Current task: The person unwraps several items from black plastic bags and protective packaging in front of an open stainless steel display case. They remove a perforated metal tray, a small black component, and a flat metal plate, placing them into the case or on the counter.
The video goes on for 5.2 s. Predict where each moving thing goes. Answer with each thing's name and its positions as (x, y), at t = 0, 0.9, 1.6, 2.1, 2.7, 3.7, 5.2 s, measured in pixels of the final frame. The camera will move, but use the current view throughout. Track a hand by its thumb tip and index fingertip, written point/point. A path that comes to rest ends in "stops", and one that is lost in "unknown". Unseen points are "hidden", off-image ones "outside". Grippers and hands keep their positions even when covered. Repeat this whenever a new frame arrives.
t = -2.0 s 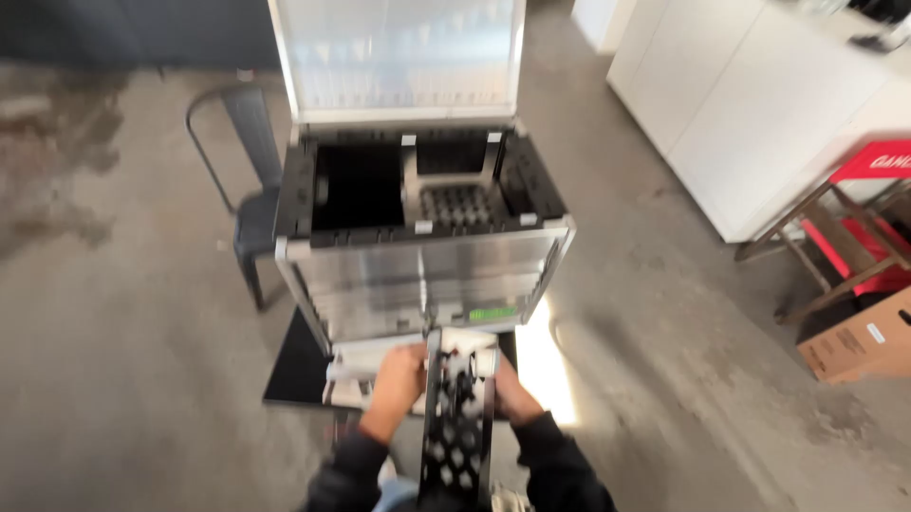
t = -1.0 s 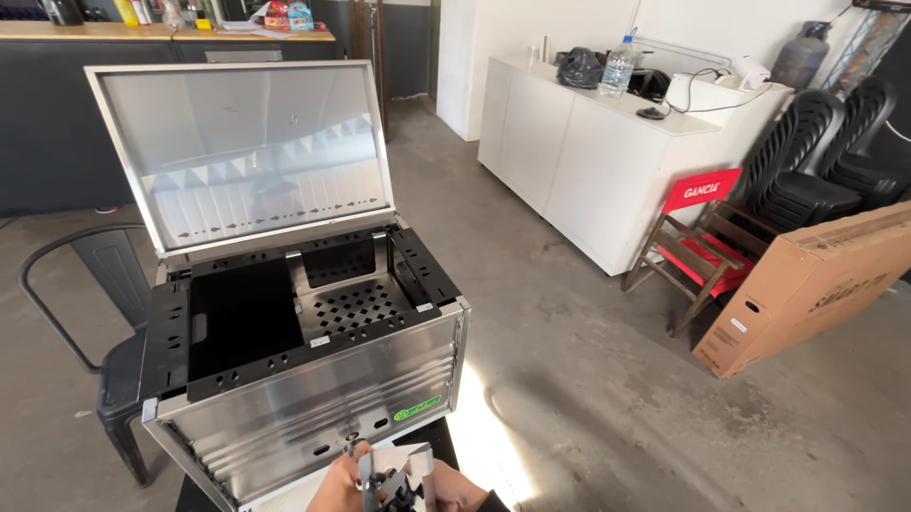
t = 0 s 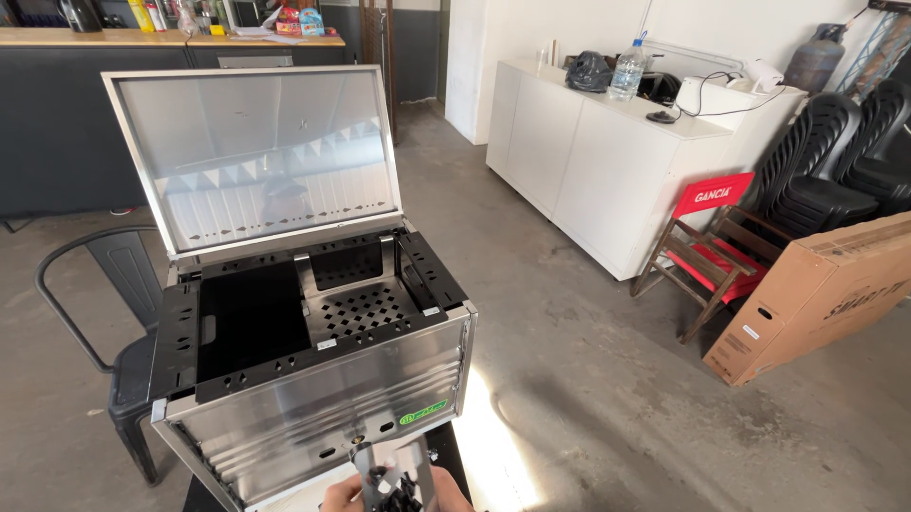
perforated metal tray: (396, 481) (430, 444) (403, 446) (386, 455) (370, 463) (386, 449) (379, 487)
black protective film: (396, 492) (423, 430) (405, 433) (394, 436) (372, 446) (390, 433) (372, 479)
left hand: (372, 482)/(383, 465) (400, 402)/(411, 373) (405, 396)/(404, 376) (387, 396)/(382, 389) (366, 401)/(357, 401) (386, 395)/(386, 379) (367, 433)/(365, 419)
right hand: (435, 453)/(403, 454) (459, 492)/(436, 388) (401, 506)/(402, 401) outside/(387, 418) outside/(375, 423) outside/(382, 408) outside/(368, 454)

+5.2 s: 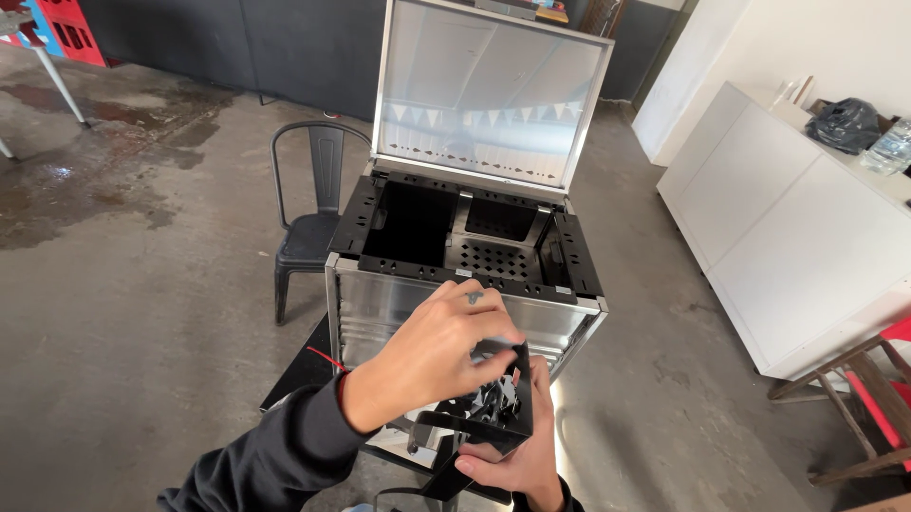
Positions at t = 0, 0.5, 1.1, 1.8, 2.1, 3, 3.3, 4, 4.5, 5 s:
perforated metal tray: (491, 407) (462, 410) (425, 417) (277, 320) (233, 284) (226, 280) (255, 267) (261, 268) (266, 263) (271, 274)
black protective film: (495, 395) (468, 396) (427, 404) (274, 300) (229, 263) (222, 262) (237, 246) (226, 242) (233, 242) (239, 251)
left hand: (503, 356)/(508, 344) (480, 357)/(472, 348) (439, 362)/(432, 355) (287, 266)/(281, 254) (243, 236)/(238, 226) (232, 236)/(222, 222) (240, 220)/(238, 211) (219, 224)/(220, 218) (217, 228)/(222, 225) (212, 237)/(225, 232)
right hand: (458, 457)/(484, 378) (435, 460)/(459, 382) (399, 465)/(423, 383) (253, 361)/(291, 296) (213, 328)/(254, 273) (201, 312)/(242, 248) (261, 281)/(284, 247) (299, 276)/(301, 257) (306, 264)/(305, 249) (296, 280)/(297, 263)

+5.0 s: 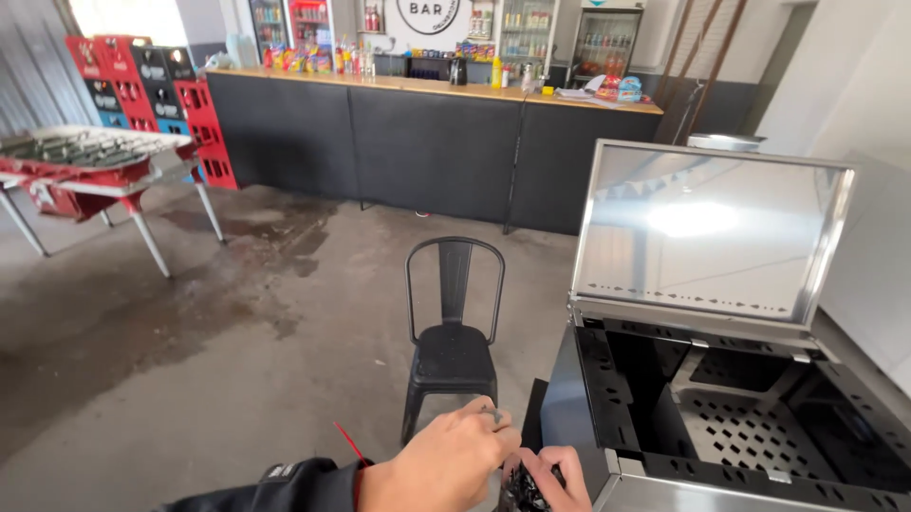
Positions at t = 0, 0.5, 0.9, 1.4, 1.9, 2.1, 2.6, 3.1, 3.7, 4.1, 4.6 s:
perforated metal tray: (522, 489) (535, 483) (539, 510) outside outside (554, 475) (508, 492) (518, 501) (535, 498) (538, 502) (574, 478)
black protective film: (520, 484) (537, 458) (541, 475) (535, 485) (502, 480) (559, 459) (520, 488) (518, 481) (527, 480) (535, 480) (562, 478)
left hand: (482, 461)/(498, 456) (484, 437)/(508, 418) (488, 455)/(484, 446) (466, 452)/(482, 441) (448, 485)/(448, 469) (414, 473)/(421, 463) (474, 443)/(443, 409) (488, 434)/(475, 429) (478, 442)/(479, 434) (502, 452)/(491, 461) (490, 478)/(490, 471)
right hand: (521, 474)/(520, 453) outside/(527, 463) outside/(525, 462) outside/(522, 478) outside/(522, 481) outside/(554, 454) outside/(522, 444) outside/(533, 454) outside/(533, 472) outside/(535, 463) outside/(569, 464)

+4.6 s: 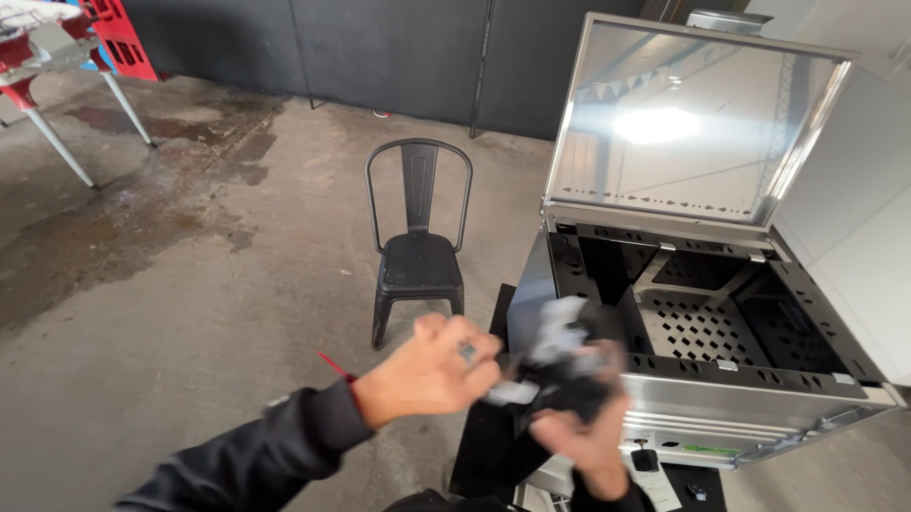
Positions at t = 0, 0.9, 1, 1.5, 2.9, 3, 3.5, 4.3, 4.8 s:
perforated metal tray: (558, 373) (527, 402) (523, 404) (506, 417) (509, 413) (508, 408) (503, 409) (509, 385) (541, 384)
black protective film: (548, 373) (525, 377) (521, 379) (501, 385) (506, 388) (504, 386) (503, 390) (510, 369) (534, 358)
left hand: (478, 376)/(479, 370) (476, 358)/(490, 347) (476, 352)/(494, 335) (467, 378)/(472, 362) (457, 362)/(467, 344) (457, 364)/(467, 349) (442, 360)/(462, 352) (465, 363)/(472, 350) (494, 365)/(512, 345)
right hand: (531, 436)/(552, 360) (500, 450)/(531, 362) (504, 457)/(527, 366) (503, 471)/(518, 389) (495, 468)/(517, 380) (494, 467)/(516, 379) (488, 470)/(511, 373) (492, 439)/(526, 359) (507, 435)/(542, 350)

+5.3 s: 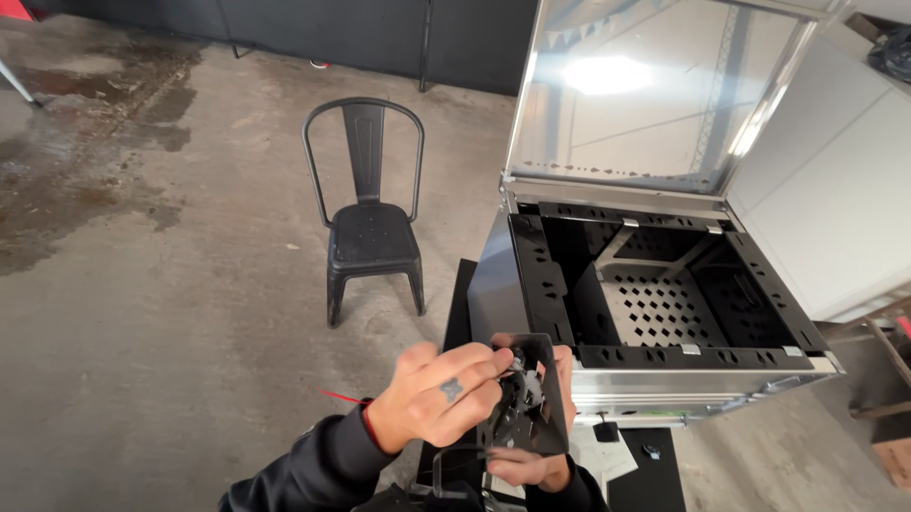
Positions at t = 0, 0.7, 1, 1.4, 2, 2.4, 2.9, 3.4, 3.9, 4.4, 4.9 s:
perforated metal tray: (524, 398) (542, 410) (527, 407) (535, 414) (511, 394) (536, 381) (513, 349) (509, 356) (506, 368) (506, 373) (513, 358)
black protective film: (515, 381) (530, 409) (517, 424) (533, 410) (499, 381) (526, 366) (498, 356) (498, 355) (502, 354) (499, 344) (508, 350)
left hand: (492, 390)/(483, 391) (468, 397)/(484, 360) (505, 378)/(525, 345) (516, 383)/(518, 365) (492, 388)/(498, 379) (475, 421)/(481, 386) (469, 341)/(471, 335) (464, 361)/(472, 349) (474, 364)/(482, 341) (481, 367)/(489, 361) (458, 373)/(492, 358)
right hand: (491, 469)/(507, 360) (564, 450)/(562, 362) (581, 405)/(517, 375) (574, 385)/(533, 359) (523, 390)/(513, 358) (555, 374)/(530, 328) (530, 344)/(513, 307) (521, 346)/(517, 313) (543, 348)/(523, 314) (526, 360)/(520, 331) (546, 350)/(528, 317)

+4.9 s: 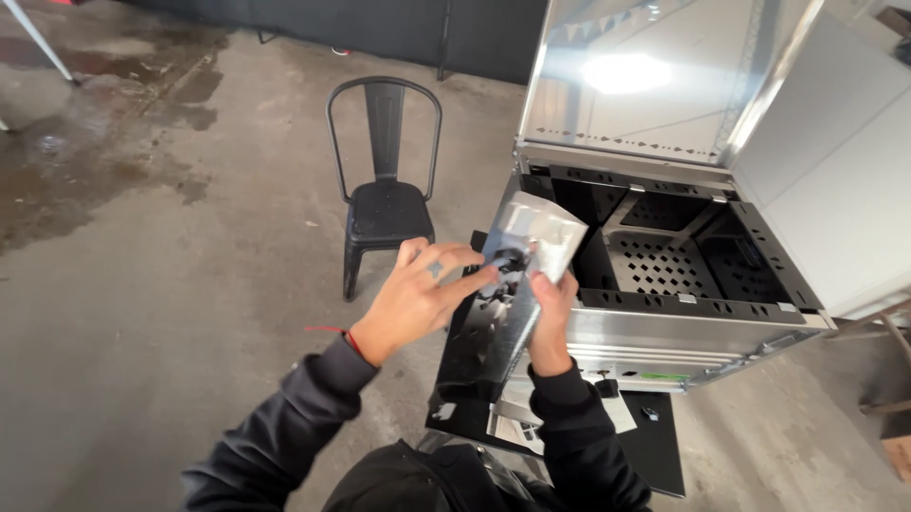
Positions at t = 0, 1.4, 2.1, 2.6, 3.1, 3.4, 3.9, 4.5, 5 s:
perforated metal tray: (512, 292) (501, 285) (483, 304) (481, 317) (485, 336) (482, 346) (495, 351) stops
black protective film: (505, 270) (484, 264) (472, 270) (476, 291) (479, 305) (469, 315) (468, 320) (466, 313) (491, 313)
left hand: (461, 293)/(491, 276) (446, 294)/(463, 284) (451, 304)/(454, 290) (458, 318)/(457, 306) (460, 323)/(463, 314) (461, 317)/(467, 306) (462, 313)/(452, 307) (457, 294)/(445, 283) (497, 335)/(495, 309)
right hand: (541, 280)/(527, 257) (537, 253)/(512, 239) (515, 266)/(494, 264) (511, 268)/(480, 269) (513, 279)/(489, 285) (504, 294)/(479, 304) (505, 291)/(476, 299) (501, 291)/(461, 302) (510, 291)/(481, 299)

